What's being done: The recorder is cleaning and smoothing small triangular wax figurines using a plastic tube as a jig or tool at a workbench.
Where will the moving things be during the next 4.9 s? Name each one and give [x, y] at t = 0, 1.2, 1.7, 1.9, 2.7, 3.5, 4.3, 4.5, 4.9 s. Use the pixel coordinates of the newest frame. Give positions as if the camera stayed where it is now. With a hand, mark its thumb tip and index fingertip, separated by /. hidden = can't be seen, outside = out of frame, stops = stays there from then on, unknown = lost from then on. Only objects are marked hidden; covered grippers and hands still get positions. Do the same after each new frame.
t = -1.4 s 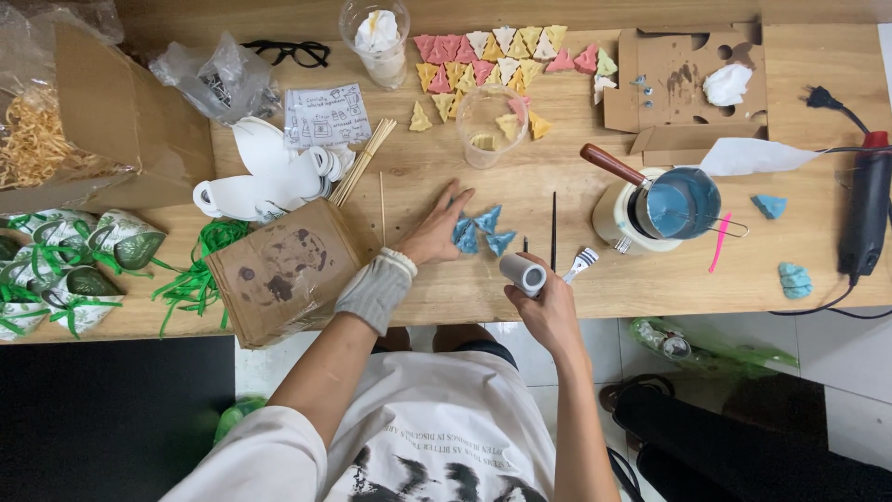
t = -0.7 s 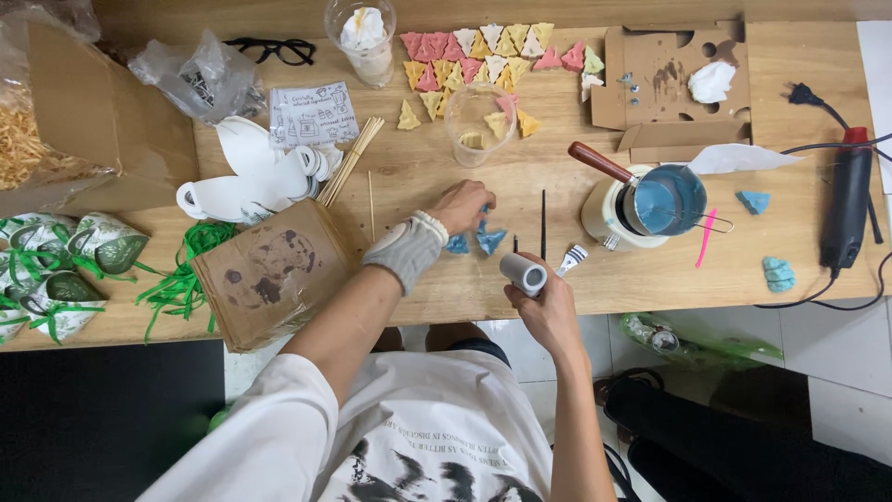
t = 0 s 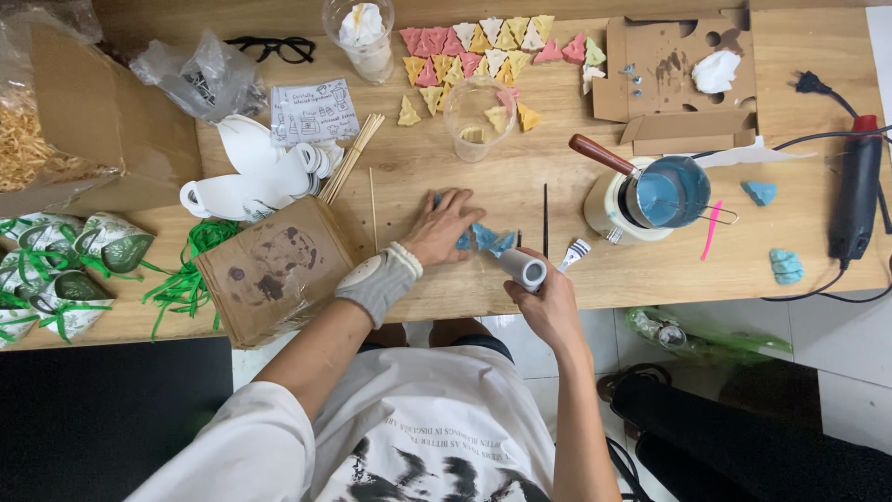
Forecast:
blue triangular wax figurine: [464, 241] [464, 237] [464, 238] [464, 238] [469, 240] [429, 246] stops
blue triangular wax figurine: [438, 199] [439, 199] [446, 227] [447, 227] hidden [449, 228] [461, 232] [460, 220] [444, 234]
blue triangular wax figurine: hidden hidden hidden hidden [423, 214] [417, 234] hidden hidden hidden
left hand: [468, 263]/[485, 214] [459, 259]/[485, 215] [430, 240]/[456, 204] [424, 231]/[457, 206] [470, 252]/[480, 217] [422, 273]/[418, 216] [451, 250]/[465, 218] [463, 231]/[457, 215] [431, 268]/[456, 214]

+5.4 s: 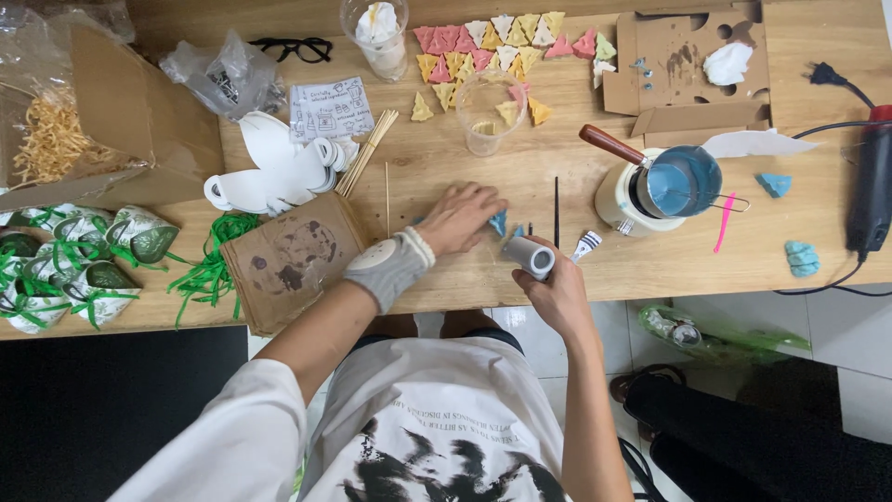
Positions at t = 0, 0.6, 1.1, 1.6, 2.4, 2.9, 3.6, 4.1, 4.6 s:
white handheld tube-shaped blower: [531, 255] [534, 256] [535, 256] [534, 256] [532, 257] [571, 255] [562, 255] [559, 255] [550, 256]
blue triangular wax figurine: [516, 233] [516, 233] [516, 233] [516, 233] [516, 233] hidden hidden [478, 218] [481, 217]
blue triangular wax figurine: [498, 222] [492, 226] hidden hidden [470, 231] stops
black craft knife: [531, 229] [531, 229] [531, 229] [531, 229] [531, 229] [529, 259] stops
left hand: [476, 243]/[500, 205] [487, 235]/[495, 213] [480, 246]/[497, 226] [486, 245]/[495, 228] [462, 246]/[477, 215] [518, 277]/[536, 257] [500, 202]/[500, 193] [506, 194]/[498, 195] [473, 197]/[475, 187]
right hand: [515, 273]/[524, 241] [518, 273]/[527, 243] [519, 273]/[527, 241] [516, 272]/[524, 242] [517, 274]/[522, 243] [551, 269]/[560, 242] [542, 269]/[552, 242] [540, 269]/[550, 240] [530, 271]/[539, 240]

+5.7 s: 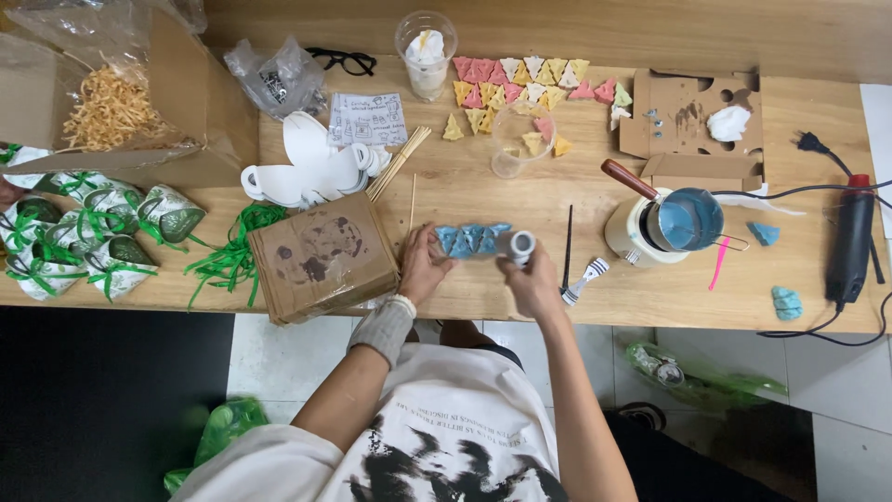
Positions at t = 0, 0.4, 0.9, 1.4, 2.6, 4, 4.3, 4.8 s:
white handheld tube-shaped blower: [517, 247] [521, 250] [482, 250] [513, 246] [478, 260] [480, 260] [501, 255] [488, 257]
right hand: [497, 262]/[510, 245] [494, 261]/[500, 262] [472, 266]/[477, 264] [488, 263]/[492, 257] [465, 277]/[473, 262] [471, 273]/[477, 271] [485, 270]/[488, 267] [475, 273]/[479, 274]

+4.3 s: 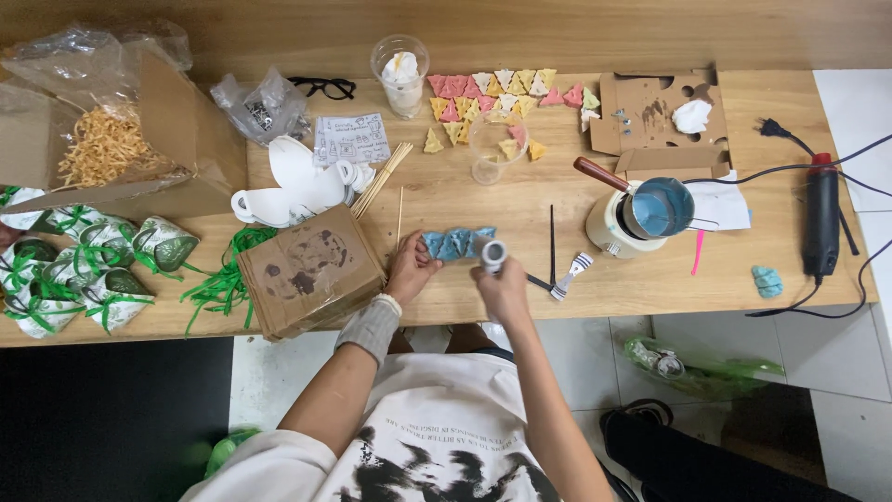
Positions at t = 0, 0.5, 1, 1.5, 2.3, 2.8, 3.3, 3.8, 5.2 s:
white handheld tube-shaped blower: [491, 254] [478, 256] [500, 257] [462, 260] [486, 255] [445, 253] [459, 250] [469, 254] [482, 246]
right hand: [476, 270]/[479, 267] [467, 273]/[471, 274] [483, 271]/[485, 268] [455, 275]/[462, 269] [475, 272]/[481, 271] [438, 270]/[443, 262] [455, 266]/[458, 262] [461, 271]/[465, 270] [474, 266]/[479, 260]

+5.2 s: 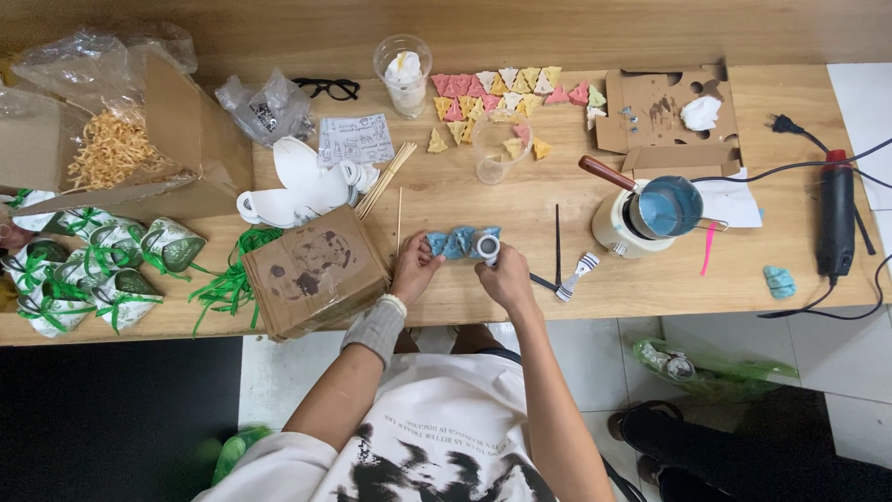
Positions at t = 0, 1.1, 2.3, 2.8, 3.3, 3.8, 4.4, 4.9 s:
white handheld tube-shaped blower: [488, 248] [509, 244] [462, 240] [465, 250] [502, 243] [503, 241] [485, 246] [479, 251]
right hand: [479, 268]/[484, 262] [496, 259]/[500, 251] [453, 256]/[460, 247] [458, 265]/[462, 256] [489, 259]/[492, 246] [487, 253]/[490, 240] [473, 262]/[478, 254] [469, 271]/[476, 261]

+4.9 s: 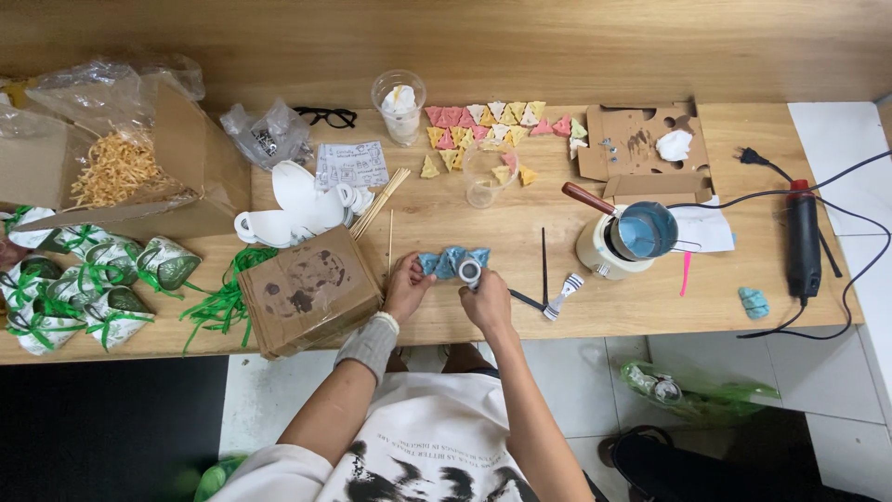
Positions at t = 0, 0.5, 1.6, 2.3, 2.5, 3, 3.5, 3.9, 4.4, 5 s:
white handheld tube-shaped blower: [470, 272] [484, 273] [475, 276] [473, 270] [438, 267] [417, 238] [409, 241] [423, 244] [504, 248] [477, 250]
left hand: [434, 277]/[420, 253] [435, 278]/[424, 253] [433, 280]/[422, 251] [453, 270]/[446, 262] [448, 267]/[454, 267] [425, 239]/[424, 249] [416, 240]/[415, 254] [437, 246]/[424, 266] [508, 262]/[491, 253] [485, 263]/[469, 258]
right hand: [460, 292]/[466, 282] [472, 289]/[476, 279] [463, 296]/[469, 290] [464, 293]/[475, 273] [442, 301]/[454, 265] [520, 243]/[501, 243] [530, 248]/[508, 244] stops

